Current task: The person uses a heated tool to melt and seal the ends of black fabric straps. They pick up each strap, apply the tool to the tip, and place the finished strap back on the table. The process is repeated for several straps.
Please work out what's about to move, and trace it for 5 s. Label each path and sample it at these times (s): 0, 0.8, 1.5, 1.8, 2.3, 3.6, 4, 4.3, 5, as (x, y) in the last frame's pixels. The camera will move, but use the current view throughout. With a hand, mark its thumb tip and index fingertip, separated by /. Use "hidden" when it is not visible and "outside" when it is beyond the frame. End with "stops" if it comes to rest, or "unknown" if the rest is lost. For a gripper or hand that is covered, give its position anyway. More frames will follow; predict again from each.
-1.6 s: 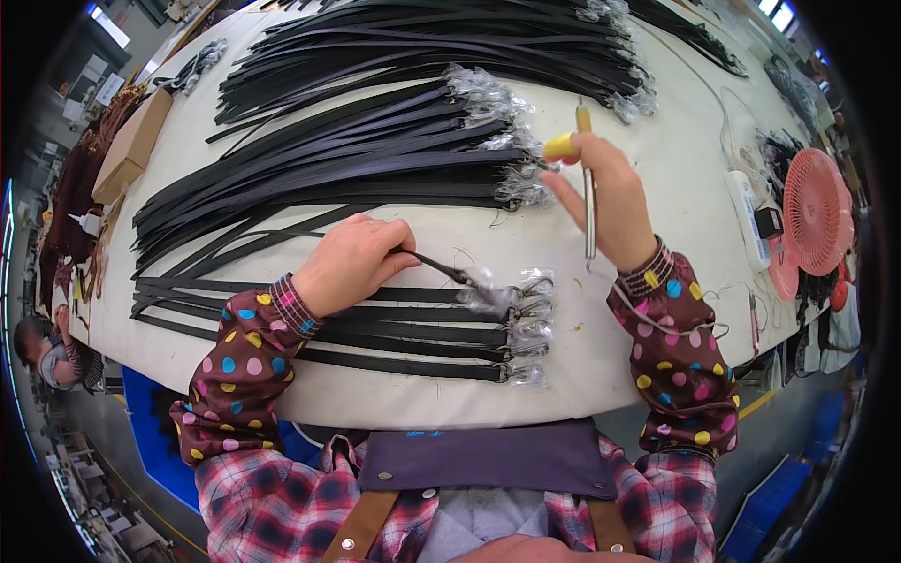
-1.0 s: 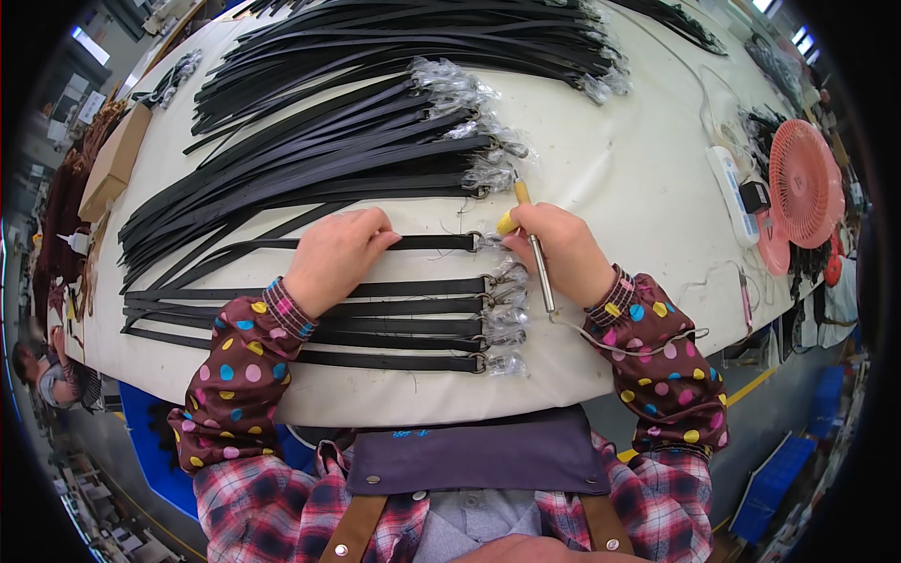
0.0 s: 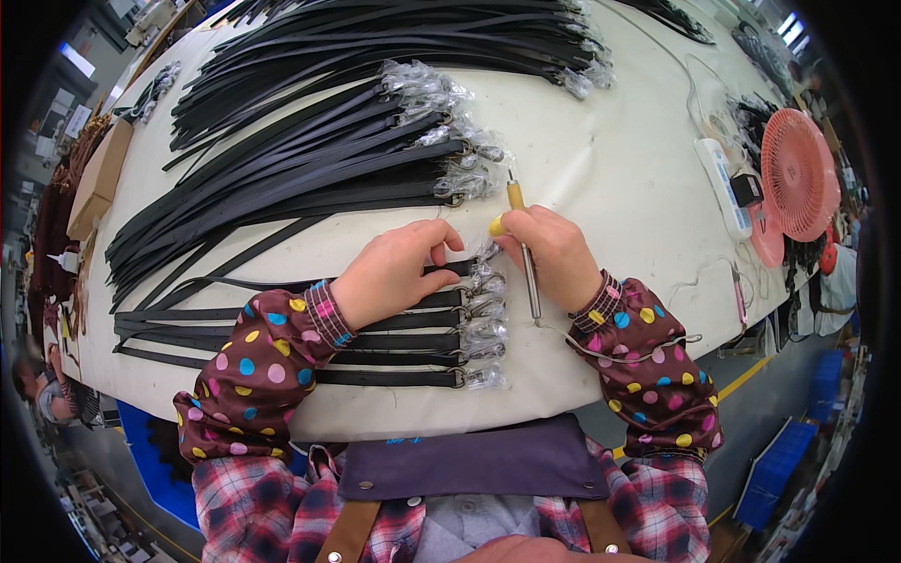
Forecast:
corded heated sealing tool: (525, 248) (528, 231) (528, 237) (527, 240) (525, 241) (523, 238) (523, 238) (522, 239) (512, 268)
left hand: (452, 279)/(449, 254) (446, 269)/(443, 252) (445, 253)/(430, 250) (445, 252)/(429, 248) (445, 251)/(431, 248) (442, 241)/(428, 242) (442, 243)/(428, 240) (442, 241)/(429, 239) (418, 271)/(407, 257)
right hand: (506, 239)/(505, 231) (500, 216)/(493, 192) (465, 250)/(482, 242) (469, 252)/(483, 243) (468, 255)/(482, 243) (466, 246)/(482, 238) (466, 248)/(482, 238) (464, 248)/(483, 238) (478, 265)/(473, 238)

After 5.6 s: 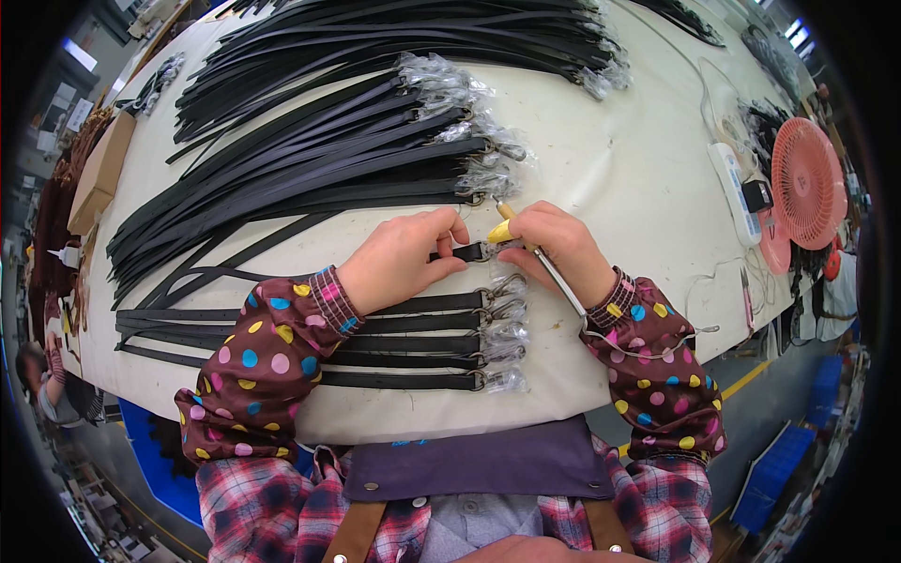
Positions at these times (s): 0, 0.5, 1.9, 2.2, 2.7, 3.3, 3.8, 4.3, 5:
corded heated sealing tool: (543, 259) (548, 236) (564, 228) (569, 229) (548, 235) (544, 235) (544, 236) (544, 237) (540, 271)
left hand: (460, 267)/(458, 242) (459, 253)/(444, 252) (466, 254)/(457, 240) (473, 257)/(468, 241) (465, 238)/(451, 236) (464, 232)/(452, 232) (465, 232)/(454, 233) (463, 228)/(453, 229) (461, 271)/(457, 244)
right hand: (505, 256)/(502, 234) (489, 248)/(495, 239) (502, 232)/(516, 227) (506, 231)/(522, 228) (489, 245)/(504, 236) (488, 243)/(502, 235) (485, 244)/(502, 236) (485, 244)/(502, 235) (508, 266)/(506, 244)

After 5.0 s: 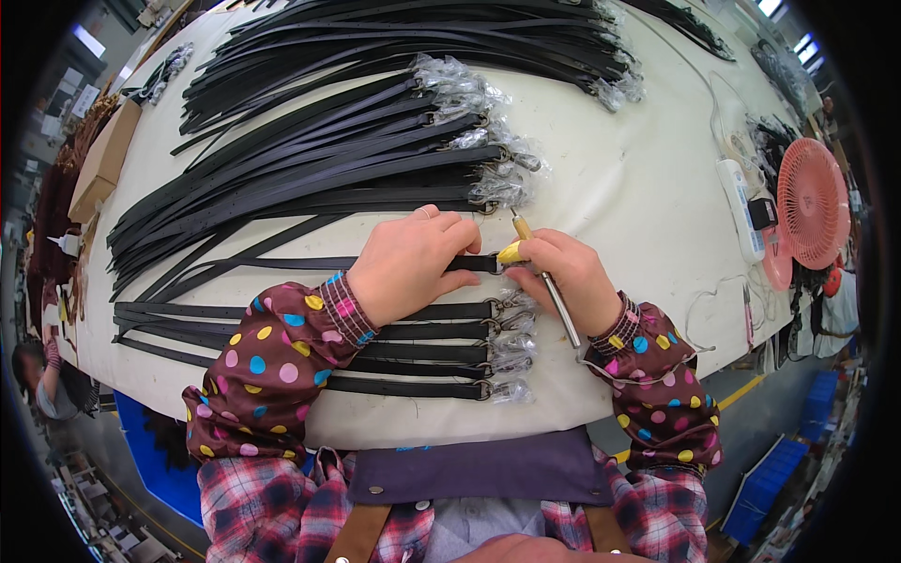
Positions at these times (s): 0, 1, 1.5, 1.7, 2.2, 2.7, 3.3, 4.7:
corded heated sealing tool: (548, 280) (539, 291) (566, 300) (570, 316) (616, 227) (578, 180) (569, 200) (601, 133)
black strap with metal clasp: (297, 263) (275, 310) (257, 353) (248, 351) hidden hidden (403, 321) (403, 321)
left hand: (469, 277)/(466, 250) (208, 299)/(202, 306) (208, 300)/(197, 289) (250, 277)/(244, 263) (383, 189)/(374, 176) (370, 180)/(369, 175) (363, 183)/(344, 173) (406, 209)/(402, 182)
right hand: (516, 274)/(516, 253) (509, 281)/(508, 275) (538, 296)/(534, 289) (538, 306)/(533, 301) (584, 211)/(584, 198) (552, 173)/(553, 153) (538, 195)/(547, 172) (571, 123)/(580, 102)

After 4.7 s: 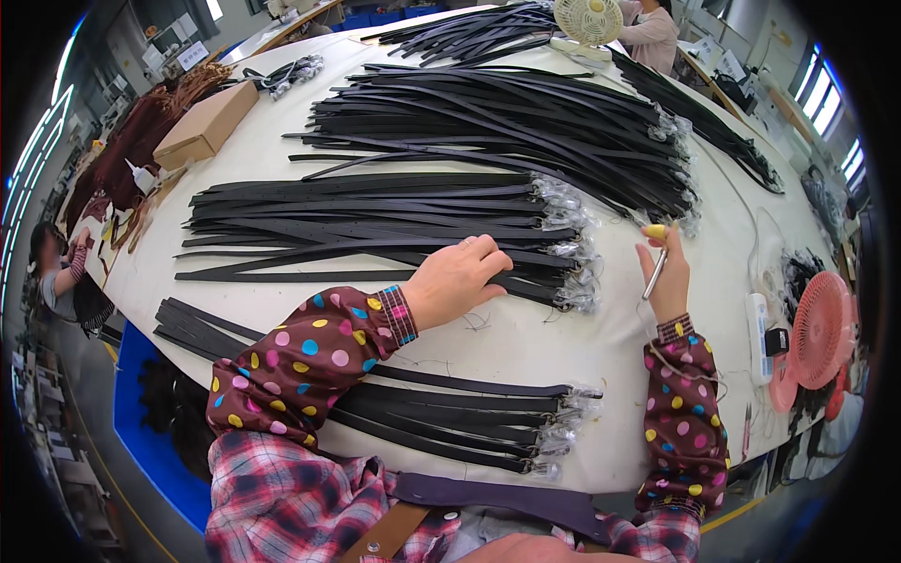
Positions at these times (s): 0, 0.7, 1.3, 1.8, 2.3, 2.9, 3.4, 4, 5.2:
corded heated sealing tool: (660, 262) (627, 339) (608, 349) (591, 352) (588, 353) (589, 359) (584, 360) (610, 345) (597, 349)
black strap with metal clasp: (383, 243) (371, 282) (385, 294) (383, 315) (375, 330) (375, 332) (370, 333) (361, 328) (355, 326)
left hand: (498, 289)/(501, 266) (495, 323)/(490, 313) (493, 338)/(498, 323) (493, 354)/(493, 342) (503, 361)/(505, 344) (519, 359)/(513, 336) (532, 366)/(530, 339) (529, 344)/(517, 342) (532, 340)/(520, 340)
right hand: (638, 250)/(650, 233) (600, 331)/(611, 313) (575, 349)/(591, 324) (569, 347)/(579, 327) (564, 353)/(576, 334) (567, 354)/(580, 344) (563, 354)/(572, 344) (564, 343)/(565, 324) (549, 352)/(564, 347)

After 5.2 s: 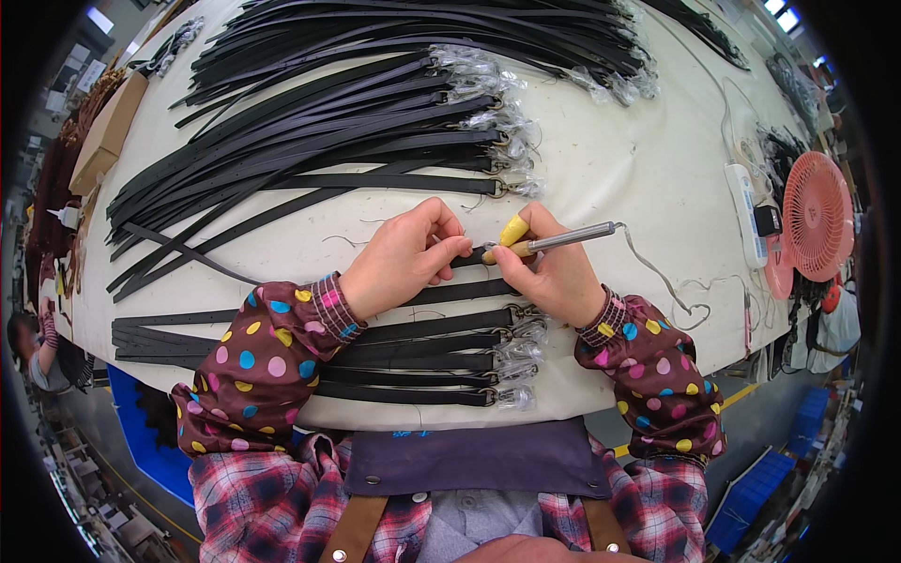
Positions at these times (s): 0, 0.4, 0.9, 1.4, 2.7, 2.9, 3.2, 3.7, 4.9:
corded heated sealing tool: (550, 241) (555, 238) (550, 238) (548, 237) (546, 251) (574, 238) (560, 229) (551, 239) (551, 241)
black strap with metal clasp: (258, 283) (257, 284) (258, 283) (258, 283) (287, 245) (288, 238) stops
left hand: (467, 242)/(454, 243) (467, 239)/(453, 239) (463, 232)/(451, 234) (463, 231)/(451, 234) (458, 259)/(466, 235) (465, 261)/(467, 234) (468, 252)/(458, 239) (465, 237)/(452, 235) (461, 231)/(447, 229)
right hand: (491, 253)/(508, 243) (496, 247)/(513, 235) (494, 244)/(510, 233) (494, 245)/(510, 234) (513, 228)/(506, 213) (516, 229)/(513, 218) (500, 239)/(512, 232) (486, 250)/(506, 238) (489, 247)/(508, 236)

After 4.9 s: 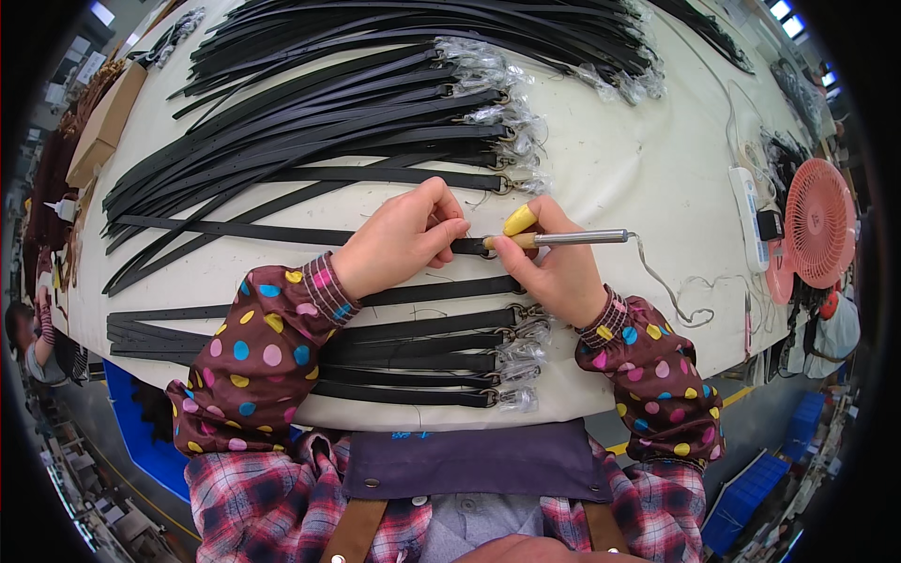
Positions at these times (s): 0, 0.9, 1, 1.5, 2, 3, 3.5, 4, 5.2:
corded heated sealing tool: (556, 239) (551, 237) (550, 237) (542, 264) (552, 289) (554, 213) (566, 142) (555, 185) (545, 164)
black strap with metal clasp: (284, 234) (282, 232) (281, 233) (268, 234) (231, 268) (308, 339) (308, 339) hidden hidden
black strap with metal clasp: (291, 198) (291, 198) (291, 198) (291, 198) (291, 198) (291, 198) (291, 198) (291, 198) (290, 254)
right hand: (493, 245)/(513, 234) (489, 242)/(509, 231) (490, 241)/(510, 231) (506, 259)/(507, 236) (515, 278)/(514, 267) (528, 201)/(535, 180) (548, 123)/(551, 112) (529, 184)/(539, 157) (518, 157)/(527, 135)

